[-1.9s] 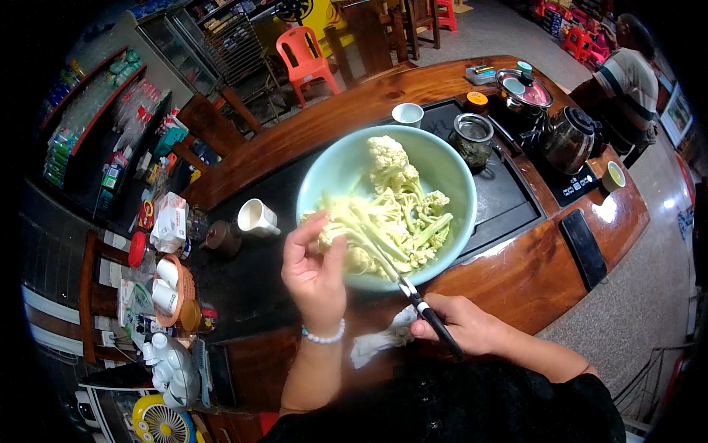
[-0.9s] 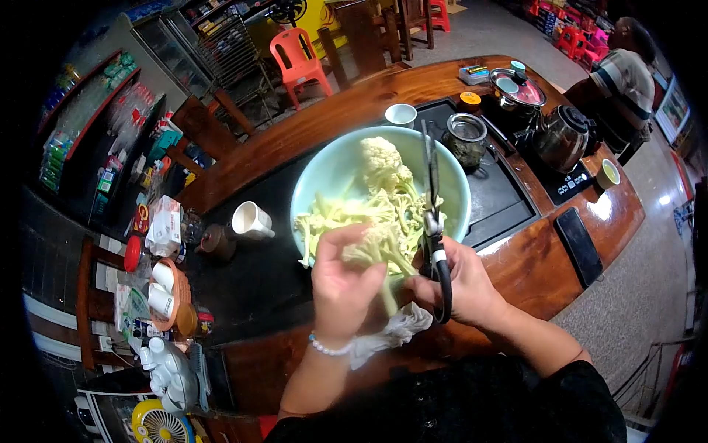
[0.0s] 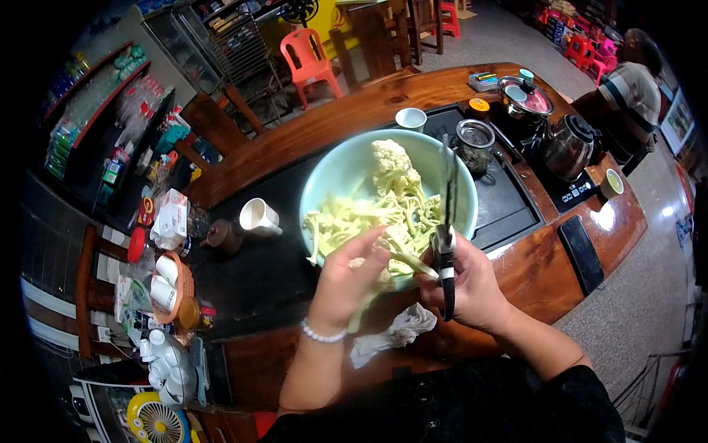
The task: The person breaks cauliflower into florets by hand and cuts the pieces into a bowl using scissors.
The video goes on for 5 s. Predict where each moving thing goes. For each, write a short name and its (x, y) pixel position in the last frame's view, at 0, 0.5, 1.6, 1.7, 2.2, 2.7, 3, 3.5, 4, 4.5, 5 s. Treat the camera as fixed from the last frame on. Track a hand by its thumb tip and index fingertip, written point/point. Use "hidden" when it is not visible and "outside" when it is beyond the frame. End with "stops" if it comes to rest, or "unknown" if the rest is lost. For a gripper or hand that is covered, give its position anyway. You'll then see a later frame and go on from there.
black-handled kitchen scissors: (446, 236) (460, 218) (427, 310) (427, 310) (421, 305) (417, 303) (414, 303) (410, 297) (410, 294) (418, 282) (423, 289)
long-stemmed cauliflower floret: (368, 284) (361, 284) (325, 273) (325, 273) (325, 274) (331, 270) (330, 271) (331, 267) stops
small cauliflower floret: (403, 254) (395, 259) (347, 244) (347, 244) (349, 244) (356, 243) (352, 241) (360, 245) (363, 244) (366, 246) (359, 238)
left hand: (387, 252)/(386, 231) (374, 258)/(377, 232) (331, 234)/(322, 226) (332, 235)/(322, 226) (336, 237)/(326, 227) (346, 238)/(337, 229) (344, 238)/(333, 229) (353, 239)/(340, 231) (355, 239)/(344, 230) (354, 238)/(343, 230) (329, 229)/(318, 212)
right hand: (420, 284)/(428, 264) (422, 274)/(430, 263) (437, 359)/(444, 332) (436, 359)/(442, 330) (429, 347)/(441, 333) (423, 344)/(433, 330) (419, 342)/(430, 331) (412, 336)/(416, 326) (411, 332)/(412, 329) (422, 309)/(423, 332) (427, 319)/(424, 331)

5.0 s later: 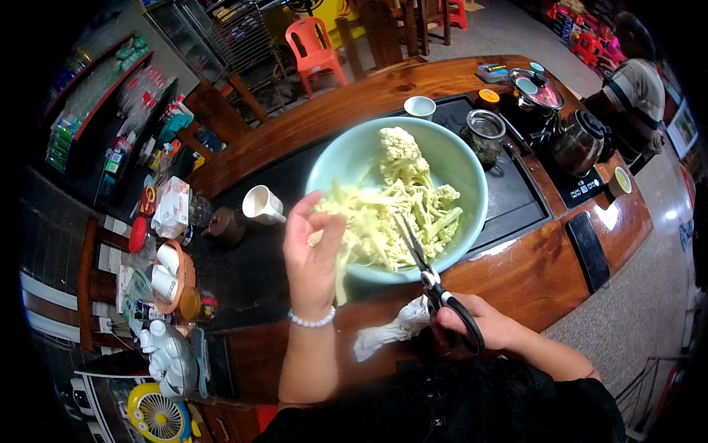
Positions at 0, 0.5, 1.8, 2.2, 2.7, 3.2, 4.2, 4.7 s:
black-handled kitchen scissors: (433, 281) (424, 296) (426, 304) (428, 304) (425, 297) (429, 294) (425, 288) (423, 282)
long-stemmed cauliflower floret: (336, 253) (344, 230) (343, 226) (341, 224) (339, 227) (346, 225) (360, 228) (365, 228)
left hand: (336, 217)/(324, 200) (323, 234)/(317, 196) (325, 240)/(305, 202) (322, 240)/(303, 203) (314, 229)/(305, 198) (329, 222)/(319, 197) (343, 229)/(331, 205) (345, 227)/(332, 205)
right hand: (436, 312)/(432, 325) (432, 338)/(423, 324) (434, 348)/(433, 328) (435, 348)/(434, 327) (428, 344)/(454, 322) (431, 339)/(463, 317) (426, 334)/(449, 313) (424, 322)/(447, 312)

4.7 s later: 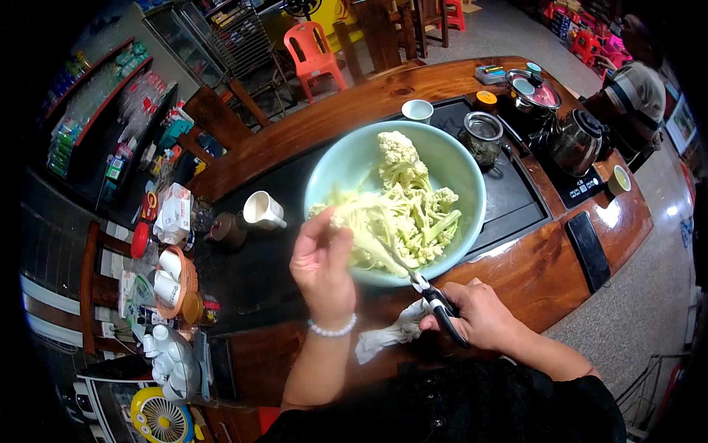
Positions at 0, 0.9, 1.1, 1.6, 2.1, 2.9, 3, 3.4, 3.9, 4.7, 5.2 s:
black-handled kitchen scissors: (421, 285) (423, 308) (420, 317) (417, 313) (415, 307) (415, 293) (411, 290) (404, 285) (401, 282) (413, 292) (418, 291)
long-stemmed cauliflower floret: (363, 233) (346, 236) (337, 233) (341, 232) (352, 233) (356, 228) (353, 227) (344, 222) (345, 222) (352, 228) (360, 233)
left hand: (343, 232)/(331, 210) (316, 230)/(314, 205) (311, 231)/(306, 207) (316, 234)/(310, 210) (331, 236)/(322, 215) (339, 234)/(332, 216) (337, 232)/(331, 215) (328, 225)/(319, 210) (328, 225)/(322, 211) (330, 229)/(333, 213) (347, 235)/(342, 215)
right hand: (423, 324)/(446, 314) (434, 349)/(425, 331) (435, 353)/(422, 340) (430, 351)/(423, 345) (425, 347)/(426, 343) (420, 334)/(420, 328) (417, 331)/(421, 329) (407, 320)/(420, 322) (405, 318)/(418, 324) (420, 333)/(419, 322) (426, 334)/(421, 323)

